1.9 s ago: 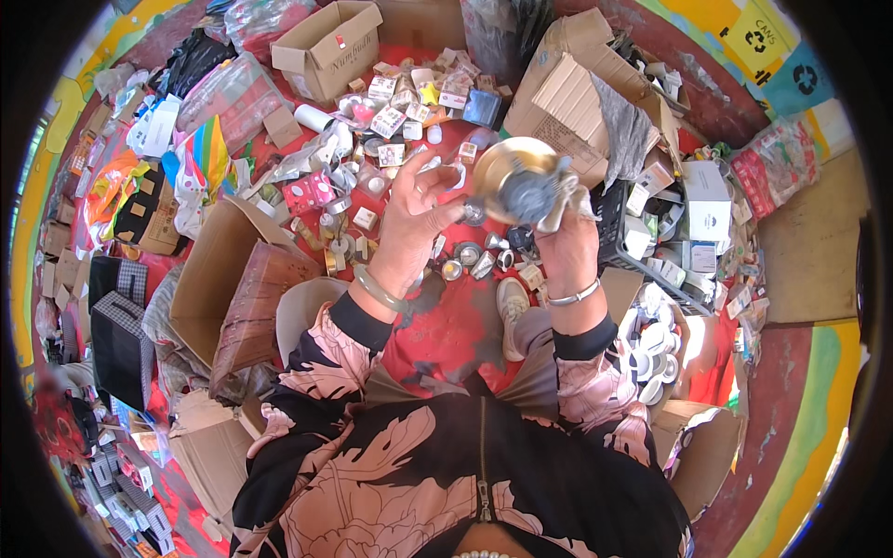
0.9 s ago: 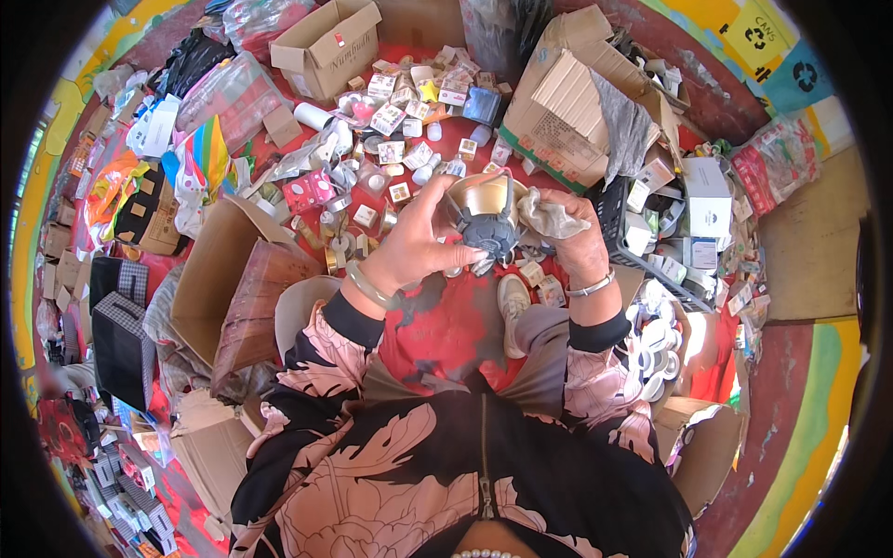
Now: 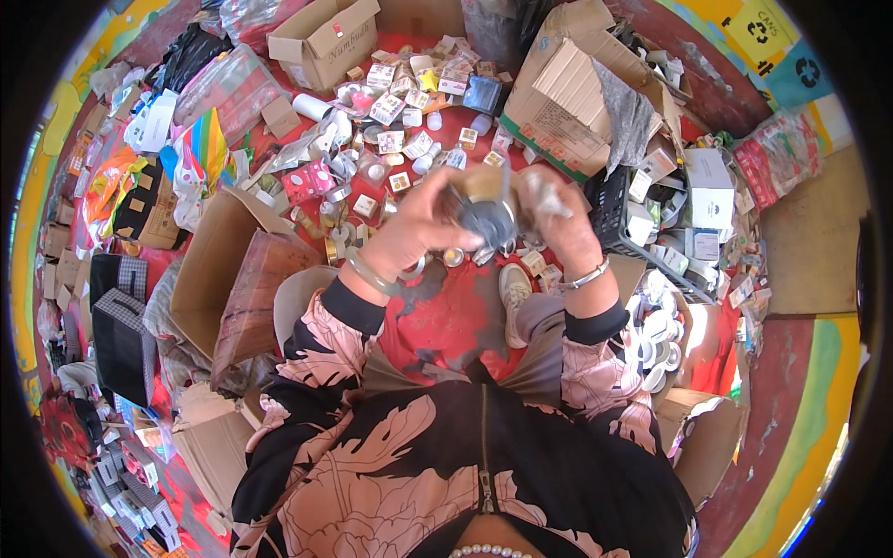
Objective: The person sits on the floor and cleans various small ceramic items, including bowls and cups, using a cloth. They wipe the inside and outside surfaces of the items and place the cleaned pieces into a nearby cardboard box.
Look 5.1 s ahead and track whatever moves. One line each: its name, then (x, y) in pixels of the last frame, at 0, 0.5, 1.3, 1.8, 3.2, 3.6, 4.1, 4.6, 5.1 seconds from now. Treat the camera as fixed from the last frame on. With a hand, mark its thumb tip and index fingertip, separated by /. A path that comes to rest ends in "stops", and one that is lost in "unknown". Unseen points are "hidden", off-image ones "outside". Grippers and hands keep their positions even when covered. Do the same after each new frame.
gold downlight fixture: (484, 208) (456, 163) (463, 171) (477, 185) (469, 164) (457, 155) (433, 137) (495, 204) (469, 176)
grey-white wiping cloth: (544, 198) (469, 205) (498, 181) (517, 177) (509, 186) (482, 214) (514, 212) (545, 211) (483, 204)
left hand: (473, 238)/(476, 182) (443, 181)/(451, 160) (465, 196)/(456, 153) (471, 205)/(480, 178) (444, 174)/(457, 151) (438, 172)/(450, 156) (419, 159)/(426, 131) (446, 205)/(467, 190) (421, 169)/(473, 157)
right hand: (534, 179)/(525, 174) (496, 207)/(484, 158) (507, 203)/(505, 169) (518, 182)/(520, 165) (510, 196)/(508, 166) (504, 209)/(484, 188) (515, 202)/(502, 182) (557, 196)/(543, 167) (504, 217)/(488, 196)

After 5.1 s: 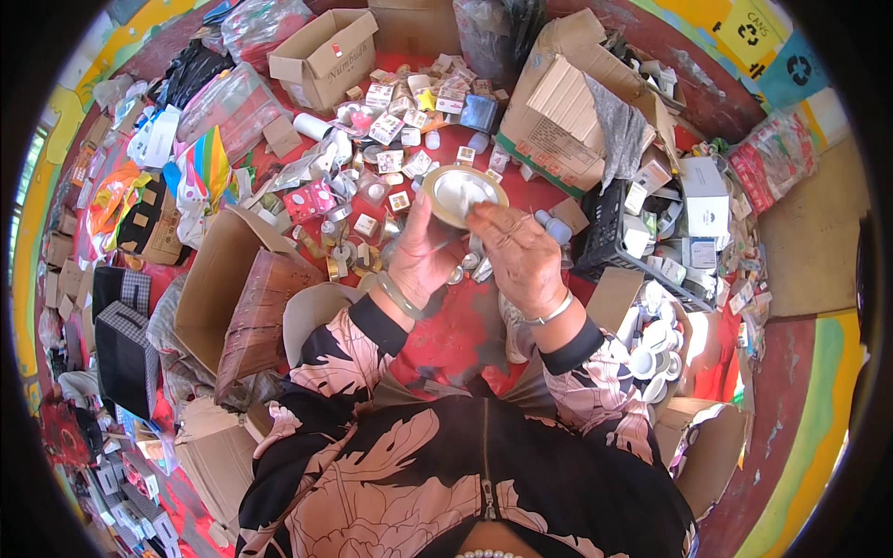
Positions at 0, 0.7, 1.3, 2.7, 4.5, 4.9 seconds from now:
gold downlight fixture: (465, 197) (466, 221) (463, 219) (319, 353) (272, 442) hidden
grey-white wiping cloth: (479, 223) (492, 226) (547, 207) (464, 288) (505, 290) (497, 296)
left hand: (418, 191)/(468, 178) (427, 206)/(470, 179) (423, 195)/(470, 180) (329, 353)/(307, 341) (259, 454)/(265, 438) (298, 442)/(311, 436)
right hand: (499, 236)/(483, 216) (508, 221)/(504, 200) (560, 209)/(554, 193) (461, 278)/(458, 273) (504, 280)/(497, 274) (499, 286)/(493, 281)

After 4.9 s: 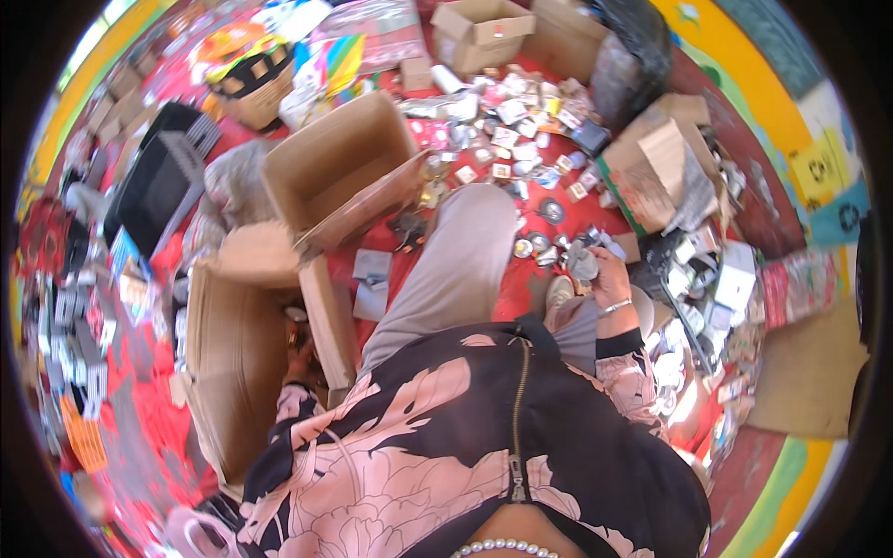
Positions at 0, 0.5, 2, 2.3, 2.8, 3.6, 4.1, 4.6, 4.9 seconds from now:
grey-white wiping cloth: (582, 262) (635, 254) hidden hidden hidden (663, 181) (585, 149) (596, 146) (596, 163)
black-rimmed downlight fixture: hidden (585, 247) (585, 247) (581, 227) (618, 160) (603, 160) (605, 171) (603, 169) (593, 157)
left hand: (312, 336)/(325, 337) (217, 309)/(212, 311) (558, 150)/(561, 161) (557, 153)/(560, 163) (595, 131)/(615, 146) (585, 130)/(610, 141) (583, 161)/(596, 162) (593, 166)/(594, 153) (589, 151)/(598, 147)
right hand: (587, 255)/(583, 250) (651, 257)/(647, 250) (584, 263)/(584, 264) (586, 231)/(586, 228) (631, 195)/(631, 175) (670, 190)/(672, 174) (580, 192)/(589, 153) (577, 186)/(594, 148) (577, 192)/(594, 158)

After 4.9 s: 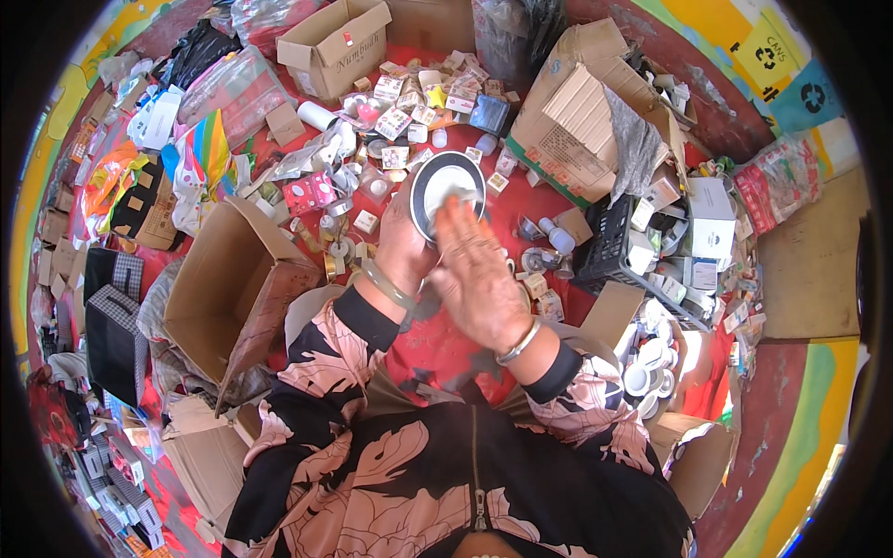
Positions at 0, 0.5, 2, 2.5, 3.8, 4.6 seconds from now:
grey-white wiping cloth: (449, 212) (437, 203) (482, 156) (490, 236) (511, 236) (423, 233)
black-rimmed downlight fixture: (448, 197) (450, 197) (462, 219) (453, 202) (401, 176) (465, 204)
left hand: (437, 195)/(451, 177) (419, 197)/(441, 182) (440, 194)/(462, 178) (410, 202)/(444, 198) (376, 164)/(399, 147) (463, 217)/(466, 200)
right hand: (435, 269)/(443, 209) (416, 277)/(422, 212) (453, 225)/(467, 164) (418, 278)/(414, 213) (531, 194)/(528, 177) (455, 243)/(448, 228)

